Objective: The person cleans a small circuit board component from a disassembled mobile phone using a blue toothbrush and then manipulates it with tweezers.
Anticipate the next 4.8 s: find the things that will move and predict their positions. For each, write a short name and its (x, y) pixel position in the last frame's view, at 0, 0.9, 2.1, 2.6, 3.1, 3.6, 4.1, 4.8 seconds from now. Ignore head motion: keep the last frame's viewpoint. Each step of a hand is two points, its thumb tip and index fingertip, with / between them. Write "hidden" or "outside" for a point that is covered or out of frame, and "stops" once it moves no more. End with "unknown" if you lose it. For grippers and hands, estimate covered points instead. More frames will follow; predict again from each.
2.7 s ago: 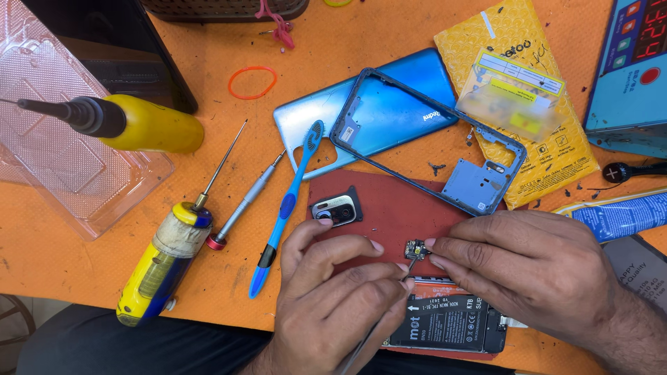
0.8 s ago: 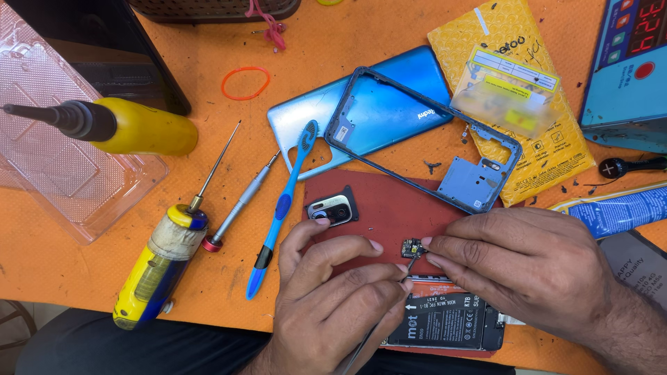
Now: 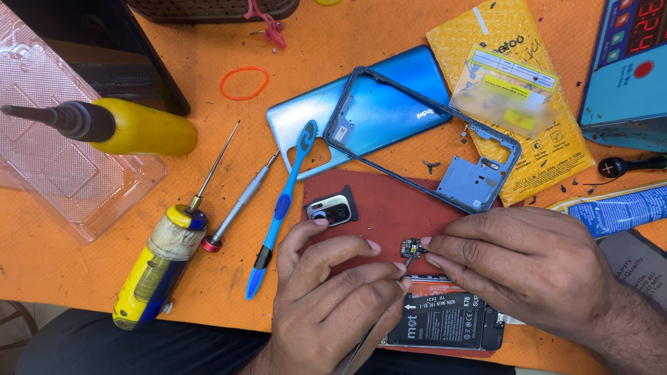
right hand: (443, 268)/(436, 245) (444, 269)/(438, 243) (441, 268)/(437, 244) (441, 257)/(430, 230) (435, 259)/(429, 233) (438, 261)/(435, 235) stops

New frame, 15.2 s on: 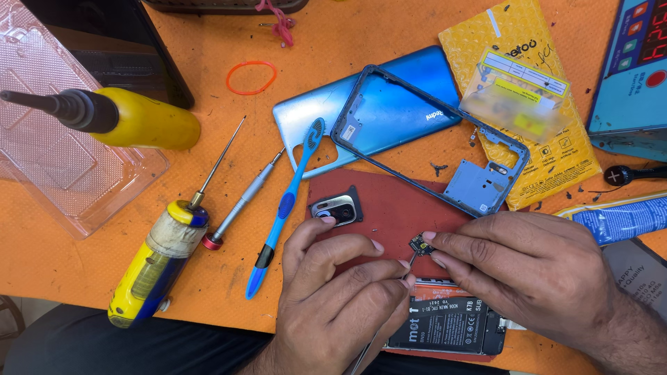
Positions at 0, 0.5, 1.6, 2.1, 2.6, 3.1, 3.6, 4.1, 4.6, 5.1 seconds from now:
small black circuit board: (421, 245) (421, 242) (429, 247) (436, 246) (431, 247) stops
metal tweezers: (380, 320) (291, 259) (275, 196) (266, 225) stops
blue toothbrush: (286, 206) (286, 206) (285, 208) (277, 206) (326, 256) (349, 251) (342, 253) (332, 250) (343, 251) (352, 253)
left hand: (407, 293)/(398, 290) (321, 286)/(317, 261) (292, 227)/(273, 202) (274, 221)/(254, 215) (309, 281)/(304, 251) (338, 283)/(365, 251) (337, 277)/(363, 247) (335, 278)/(360, 250) (340, 280)/(364, 247) (337, 282)/(361, 252)
right hand: (446, 267)/(440, 239) (446, 264)/(441, 239) (446, 270)/(444, 243) (449, 275)/(452, 246) (454, 269)/(452, 244) (460, 267)/(447, 238) (461, 264)/(447, 240) stops

